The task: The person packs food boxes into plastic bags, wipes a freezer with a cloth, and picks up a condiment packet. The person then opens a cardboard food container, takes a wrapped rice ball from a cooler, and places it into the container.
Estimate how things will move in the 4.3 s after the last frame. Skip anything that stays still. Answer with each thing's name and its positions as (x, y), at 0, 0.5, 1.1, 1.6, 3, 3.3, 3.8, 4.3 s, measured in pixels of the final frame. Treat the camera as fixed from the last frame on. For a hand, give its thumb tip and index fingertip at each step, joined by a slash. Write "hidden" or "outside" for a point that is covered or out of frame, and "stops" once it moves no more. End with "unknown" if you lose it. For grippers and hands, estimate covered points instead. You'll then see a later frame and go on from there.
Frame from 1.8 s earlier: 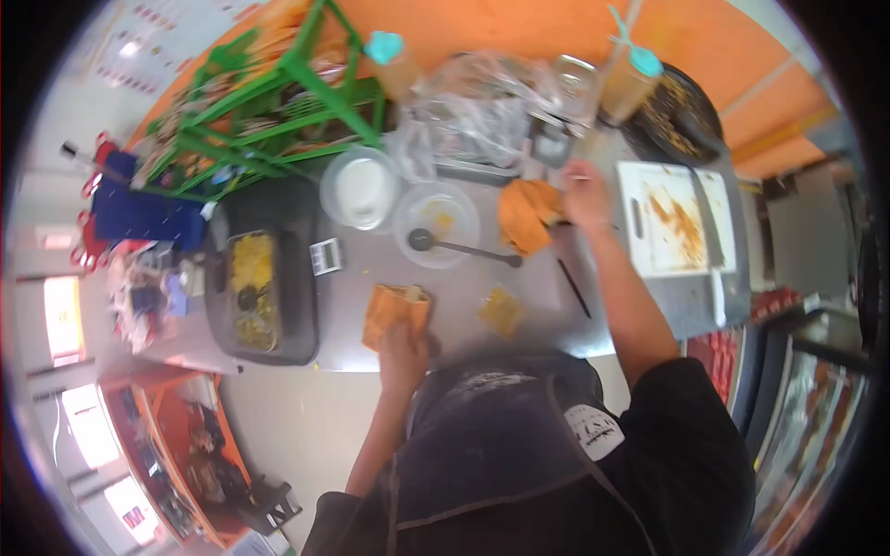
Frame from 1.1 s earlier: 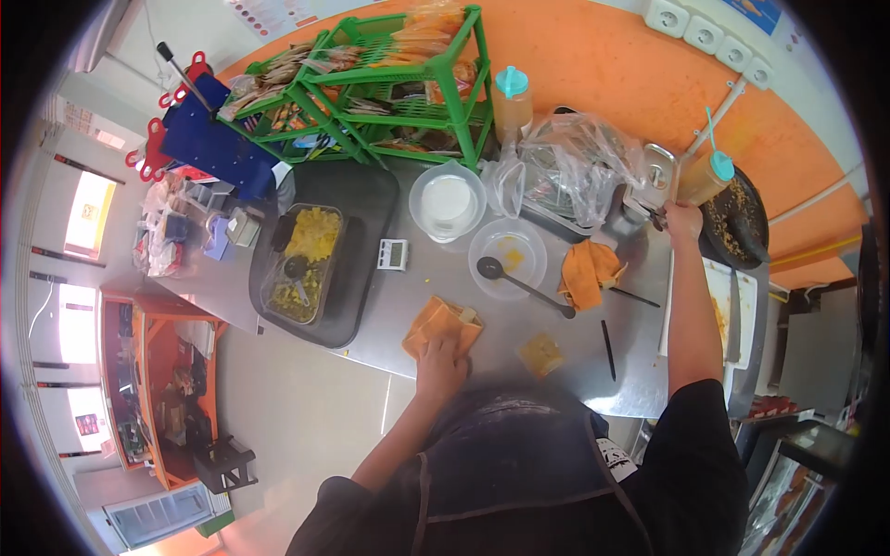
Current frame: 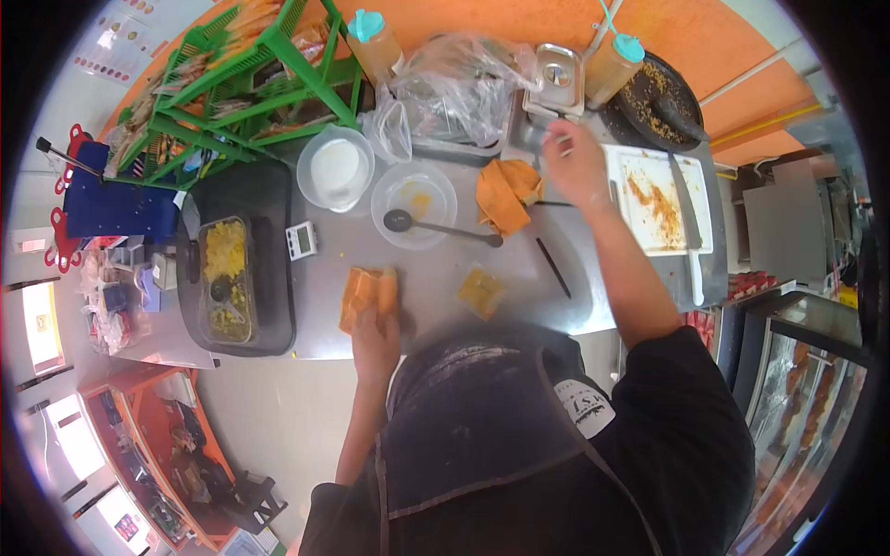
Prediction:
folded orange cloth: (369, 299) (300, 367) (400, 466) (384, 459) hidden (437, 491) (420, 436) (450, 389)
clear yellow condiment packet: (481, 292) (472, 294) (467, 309) (470, 391) (414, 402) (526, 300) (573, 341) (603, 437)
left hand: (387, 317)/(380, 317) (300, 396)/(295, 390) (399, 475)/(397, 477) (381, 467)/(381, 466) (443, 491)/(441, 492) (440, 484)/(434, 483) (421, 453)/(403, 446) (444, 402)/(436, 384)
right hand: (548, 142)/(551, 131) (470, 293)/(463, 271) (480, 322)/(484, 313) (469, 418)/(469, 413) (424, 424)/(422, 416) (546, 331)/(541, 321) (598, 362)/(595, 355) (609, 455)/(608, 451)

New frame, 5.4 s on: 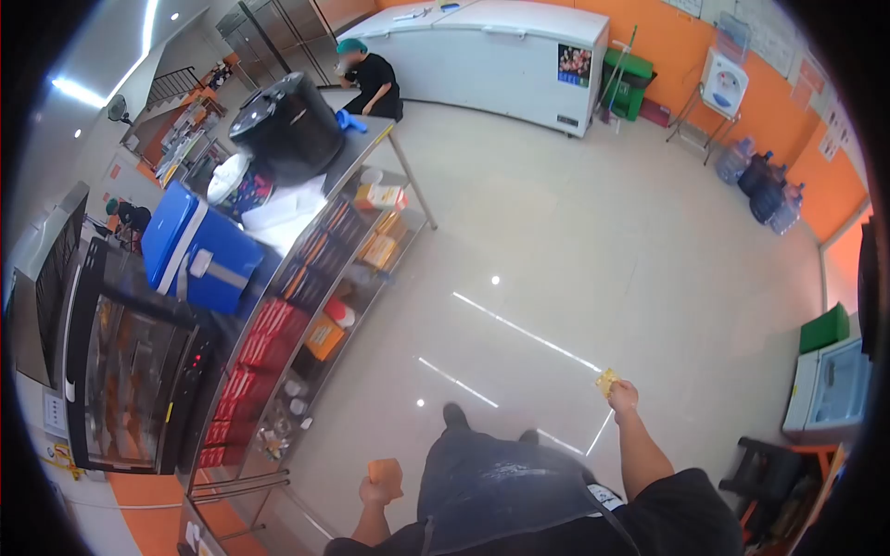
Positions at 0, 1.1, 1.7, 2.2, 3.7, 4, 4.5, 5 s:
folded orange cloth: (385, 477) (598, 90) (592, 37) hidden (588, 28) (583, 33) (606, 21) (564, 23)
clear yellow condiment packet: (606, 381) (704, 210) (690, 97) (698, 97) hidden hidden hidden hidden
left hand: (384, 484)/(380, 481) (580, 105)/(575, 105) (578, 46)/(578, 53) (589, 49)/(586, 55) (581, 40)/(579, 45) (581, 46)/(580, 50) (620, 41)/(615, 39) (643, 125)/(643, 134)
right hand: (614, 383)/(613, 383) (706, 208)/(705, 214) (692, 96)/(691, 99) (701, 97)/(702, 101) (651, 78)/(651, 81) (621, 48)/(619, 51) (608, 23)/(603, 27) (564, 31)/(558, 29)

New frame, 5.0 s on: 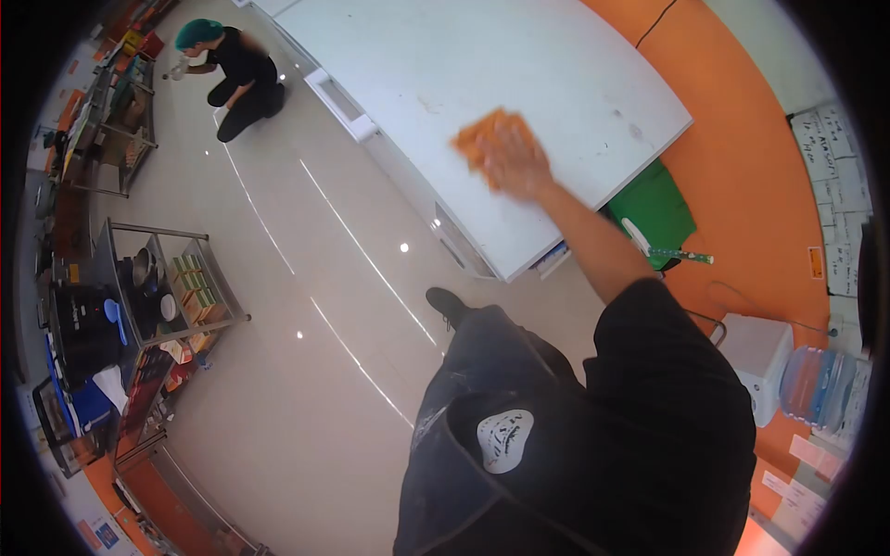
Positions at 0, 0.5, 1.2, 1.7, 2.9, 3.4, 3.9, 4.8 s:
folded orange cloth: (492, 147) (602, 114) (498, 153) hidden hidden hidden hidden hidden
left hand: (420, 485)/(414, 487) (360, 439)/(355, 432) (379, 463)/(392, 460) (413, 512)/(412, 504) (252, 546)/(254, 545) (197, 551)/(196, 550) (156, 527)/(154, 525) (123, 488)/(122, 484)
right hand: (490, 159)/(487, 133) (597, 141)/(596, 134) (364, 176)/(362, 146) (285, 464)/(275, 444) (178, 473)/(178, 467) (163, 466)/(165, 462) (131, 486)/(131, 483) (182, 507)/(184, 504)

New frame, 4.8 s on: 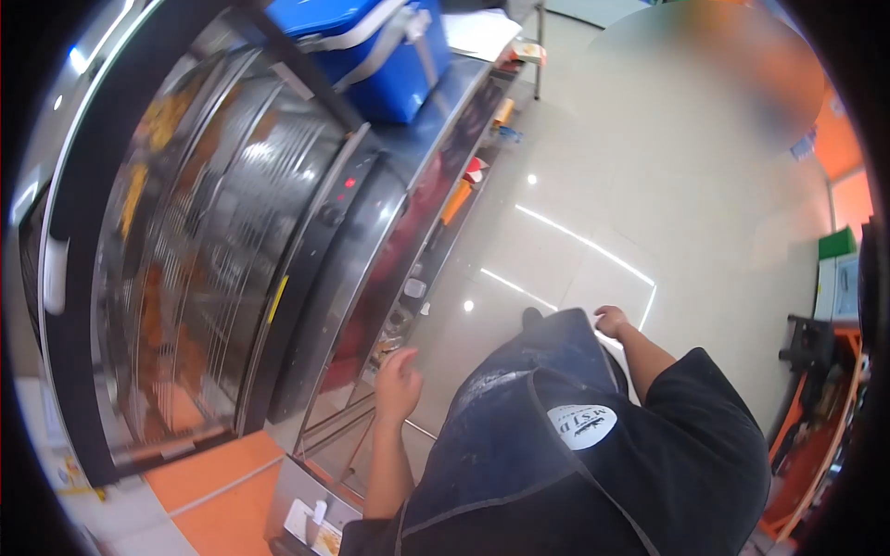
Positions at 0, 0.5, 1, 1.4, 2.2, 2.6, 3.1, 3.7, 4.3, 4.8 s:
blue and orange cardboard food box: hidden hidden (467, 84) (464, 76) (527, 92) (555, 102) (575, 34) (531, 58) (493, 80) (467, 94)
left hand: (413, 372)/(412, 351) (520, 162)/(513, 154) (496, 94)/(488, 86) (481, 71)/(473, 55) (477, 82)/(462, 86) (563, 116)/(553, 96) (588, 49)/(546, 27) (551, 64)/(518, 77) (519, 76)/(482, 94) (468, 105)/(444, 104)
right hand: (596, 327)/(595, 317) (643, 277)/(643, 276) (636, 266)/(634, 271) (631, 296)/(630, 302) (658, 270)/(657, 277) (651, 194)/(650, 198) (601, 41)/(576, 51) (566, 44)/(530, 32) (530, 65)/(483, 54) (443, 65)/(415, 61)

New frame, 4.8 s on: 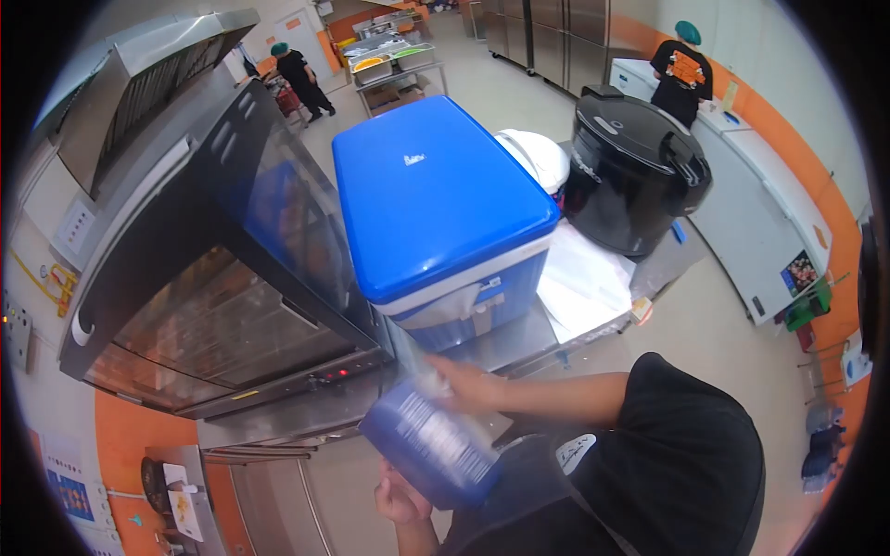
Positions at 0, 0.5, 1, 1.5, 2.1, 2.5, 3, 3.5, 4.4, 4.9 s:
blue and orange cardboard food box: (428, 442) (400, 391) (357, 400) (370, 399) (376, 400) (380, 399) (384, 405) hidden hidden hidden
blue cooler lid: (434, 190) (434, 190) (434, 190) (434, 190) (434, 190) (434, 190) (434, 190) (434, 190) (439, 192) (290, 176)
left hand: (384, 484)/(396, 443) (423, 446)/(405, 424) (317, 449)/(345, 411) (347, 448)/(352, 414) (338, 452)/(346, 417) (335, 446)/(347, 411) (333, 447)/(346, 414) unknown
right hand: (435, 401)/(427, 364) (449, 445)/(430, 443) (436, 419)/(419, 427) (445, 400)/(416, 399) (449, 395)/(424, 396) (459, 397)/(429, 400) (456, 404)/(430, 409) (465, 439)/(413, 417) (520, 157)/(519, 165) (296, 56)/(297, 67)

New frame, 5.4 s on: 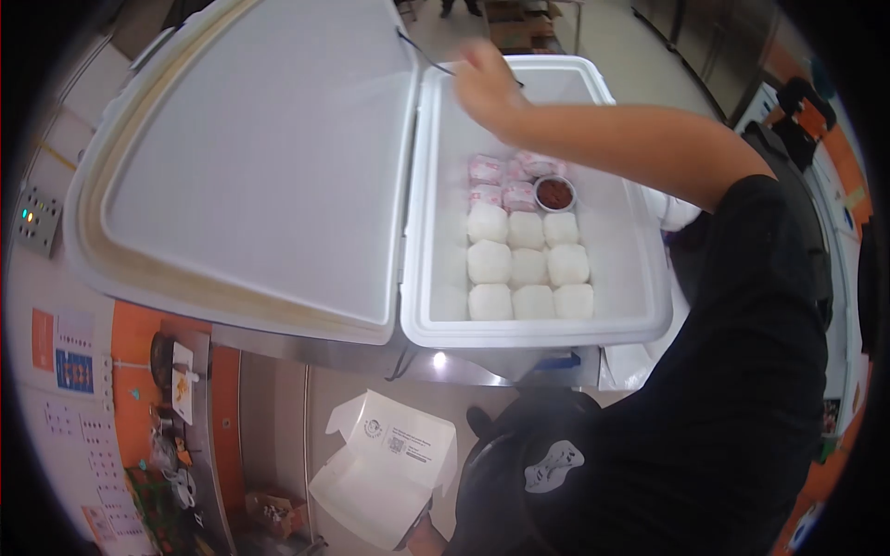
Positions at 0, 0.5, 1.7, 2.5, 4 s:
blue and orange cardboard food box: hidden hidden (385, 520) (325, 462) (190, 474)
blue cooler lid: (250, 174) (250, 174) (250, 174) (492, 181) hidden
rice ball in pink-printed wrapper: (538, 163) (507, 156) (386, 553) (331, 493) (195, 478)
right hand: (460, 80)/(460, 79) (510, 175)/(508, 169) outside/(258, 553) (660, 280)/(656, 229) (184, 461)/(190, 457)

